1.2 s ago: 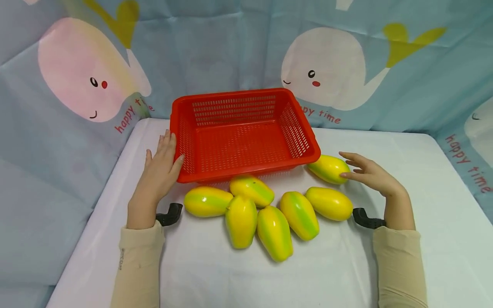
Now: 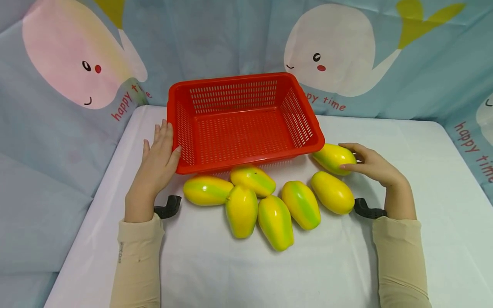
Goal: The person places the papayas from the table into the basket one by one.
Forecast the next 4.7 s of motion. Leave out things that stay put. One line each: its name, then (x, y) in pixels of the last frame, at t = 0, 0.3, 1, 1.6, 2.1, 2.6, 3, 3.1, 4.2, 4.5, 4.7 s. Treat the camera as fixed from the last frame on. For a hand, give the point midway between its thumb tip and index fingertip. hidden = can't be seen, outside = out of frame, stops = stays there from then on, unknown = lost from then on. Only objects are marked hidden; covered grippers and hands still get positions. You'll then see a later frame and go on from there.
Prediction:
yellow-green papaya: (334, 159) (343, 154) (354, 143) (355, 136) (352, 127) (337, 121) (312, 114) (308, 113) (257, 126) (254, 132) (258, 131)
right hand: (337, 155) (345, 151) (360, 141) (362, 135) (359, 129) (343, 121) (316, 111) (311, 111) (257, 123) (255, 128) (257, 129)

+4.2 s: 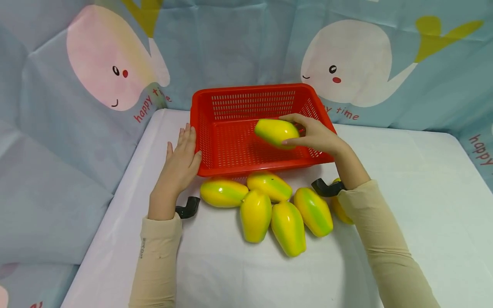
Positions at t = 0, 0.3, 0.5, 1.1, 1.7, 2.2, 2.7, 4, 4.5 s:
yellow-green papaya: (277, 133) (274, 139) (277, 139) (277, 145) stops
right hand: (277, 130) (274, 136) (276, 137) (276, 142) (276, 142) (278, 140) (291, 136) (363, 196) (354, 196)

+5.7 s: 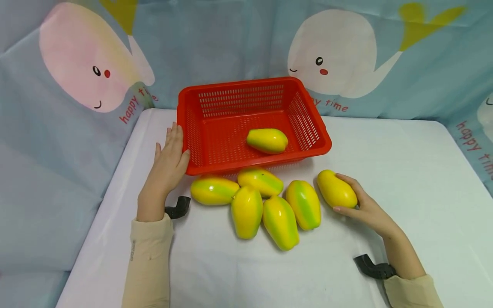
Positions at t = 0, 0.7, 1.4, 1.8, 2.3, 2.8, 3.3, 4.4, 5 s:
yellow papaya: (337, 190) (337, 191) (338, 191) (337, 193) (336, 192) (336, 190) (343, 168) (322, 128) (302, 125)

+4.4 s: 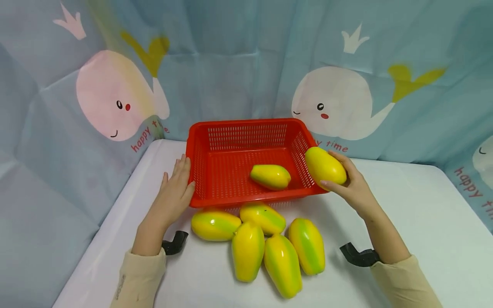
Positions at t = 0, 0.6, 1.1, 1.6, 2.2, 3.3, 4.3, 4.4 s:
yellow papaya: (325, 168) (305, 164) (298, 167) (296, 169) (296, 168) (291, 170) stops
right hand: (322, 166) (299, 164) (289, 167) (288, 168) (287, 168) (296, 164) (320, 210) (319, 218)

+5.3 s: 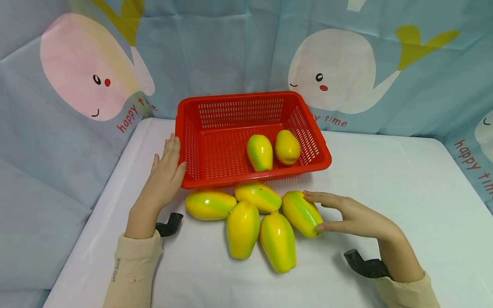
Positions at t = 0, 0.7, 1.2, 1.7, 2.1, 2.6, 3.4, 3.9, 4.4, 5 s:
yellow-green papaya: (303, 214) (302, 211) (301, 201) (300, 192) (301, 191) (300, 190) (304, 190) (305, 191) stops
right hand: (306, 214) (304, 212) (306, 203) (307, 191) (307, 187) (306, 187) (307, 191) (311, 191) (314, 193) (320, 195)

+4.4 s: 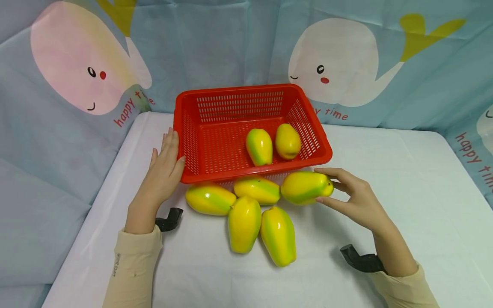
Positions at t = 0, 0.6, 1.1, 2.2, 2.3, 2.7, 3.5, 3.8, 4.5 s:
yellow-green papaya: (307, 187) (308, 188) (308, 183) (267, 153) (267, 151) (260, 147) (250, 152) (241, 160) (241, 160)
right hand: (314, 187) (320, 190) (324, 184) (279, 153) (279, 152) (268, 148) (256, 156) (256, 156) (280, 175)

